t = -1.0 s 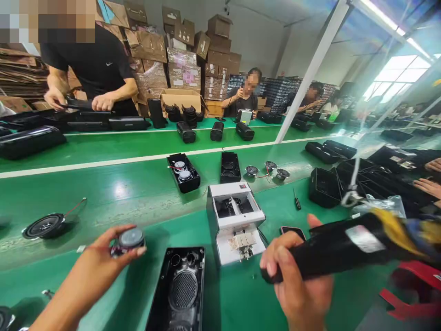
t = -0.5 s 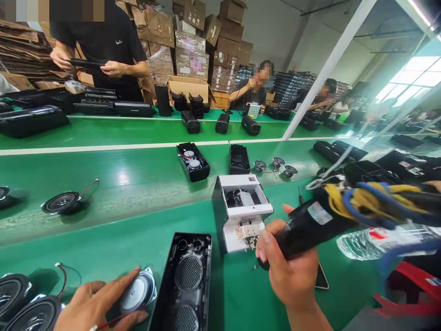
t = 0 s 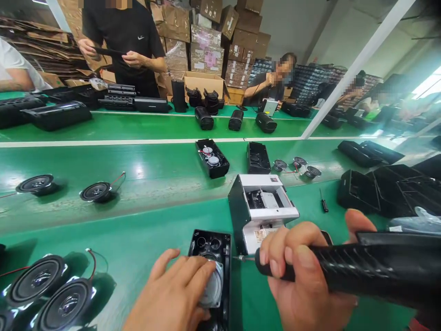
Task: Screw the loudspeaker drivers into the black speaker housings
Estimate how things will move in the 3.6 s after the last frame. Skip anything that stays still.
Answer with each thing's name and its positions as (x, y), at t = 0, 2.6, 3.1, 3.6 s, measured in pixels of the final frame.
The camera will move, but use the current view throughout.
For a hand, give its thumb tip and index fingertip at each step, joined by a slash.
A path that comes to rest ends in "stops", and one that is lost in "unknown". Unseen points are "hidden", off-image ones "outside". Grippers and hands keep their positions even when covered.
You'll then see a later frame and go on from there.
black electric screwdriver: (365, 268) (410, 231) (417, 238) (398, 235)
right hand: (301, 240)/(357, 213) (309, 217)/(352, 195) (311, 222)/(353, 200) (297, 225)/(328, 207)

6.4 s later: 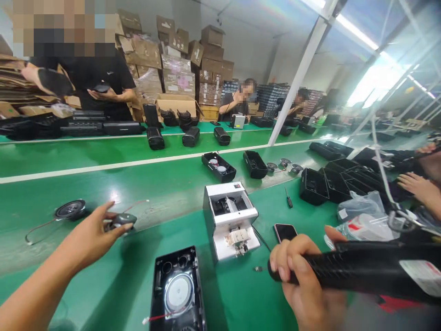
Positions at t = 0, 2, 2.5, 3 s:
black electric screwdriver: (376, 269) (324, 234) (306, 228) (301, 285)
right hand: (297, 249)/(323, 231) (259, 227)/(282, 209) (249, 229)/(268, 212) (256, 277)/(280, 237)

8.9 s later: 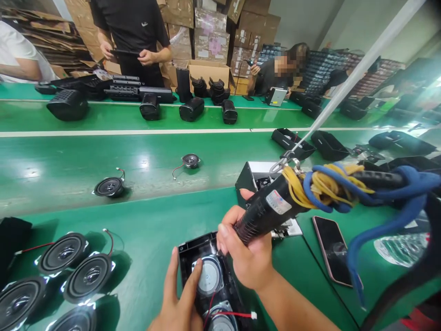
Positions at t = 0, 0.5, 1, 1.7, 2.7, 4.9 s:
black electric screwdriver: (267, 210) (268, 218) (340, 232) (399, 247) hidden hidden
black speaker housing: hidden hidden hidden (210, 293) (210, 291) (207, 276)
right hand: (221, 226)/(224, 217) (221, 232)/(233, 207) (256, 227)/(288, 199) (299, 238)/(332, 211) unknown

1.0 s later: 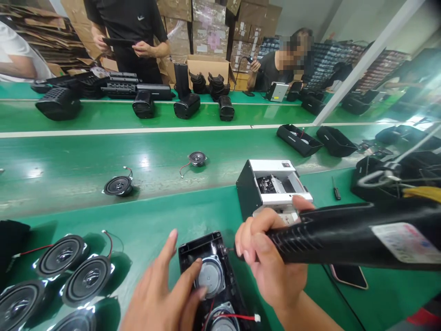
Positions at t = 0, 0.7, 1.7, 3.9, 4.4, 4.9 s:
black electric screwdriver: (351, 237) (417, 253) hidden hidden hidden outside
black speaker housing: hidden (211, 294) (211, 292) (208, 277) (215, 275) (215, 262)
round loudspeaker driver: hidden (209, 277) (207, 279) (206, 275) (213, 276) (215, 268)
right hand: (258, 230)/(293, 200) (305, 241)/(340, 212) unknown

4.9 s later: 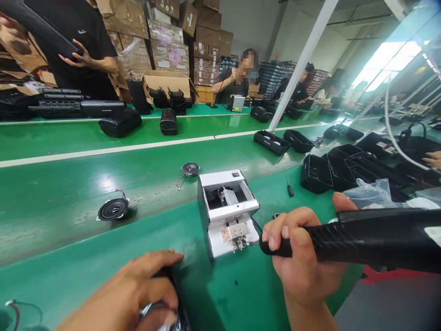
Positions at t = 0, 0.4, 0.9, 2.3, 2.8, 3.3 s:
black electric screwdriver: (369, 239) (319, 213) (304, 227) (214, 243) hidden hidden
black speaker housing: (162, 308) outside outside outside outside (160, 327)
round loudspeaker driver: (157, 319) outside outside (153, 329) (156, 327) (158, 317)
left hand: (167, 288)/(169, 301) (221, 201)/(229, 202) (198, 220)/(204, 216) (135, 319)/(140, 274) (134, 314)/(144, 277) (130, 295)/(146, 265)
right hand: (293, 223)/(338, 197) (253, 217)/(273, 195) (238, 230)/(254, 208) (166, 263)/(182, 231) unknown

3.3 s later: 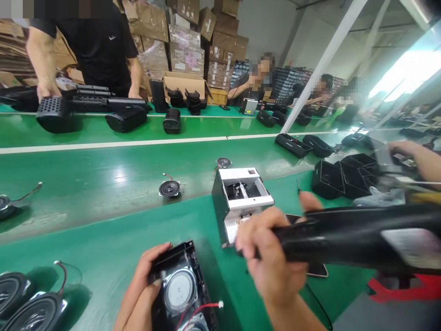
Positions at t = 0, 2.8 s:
round loudspeaker driver: (180, 289) (184, 268)
left hand: (154, 269)/(166, 246) (168, 274)/(177, 283)

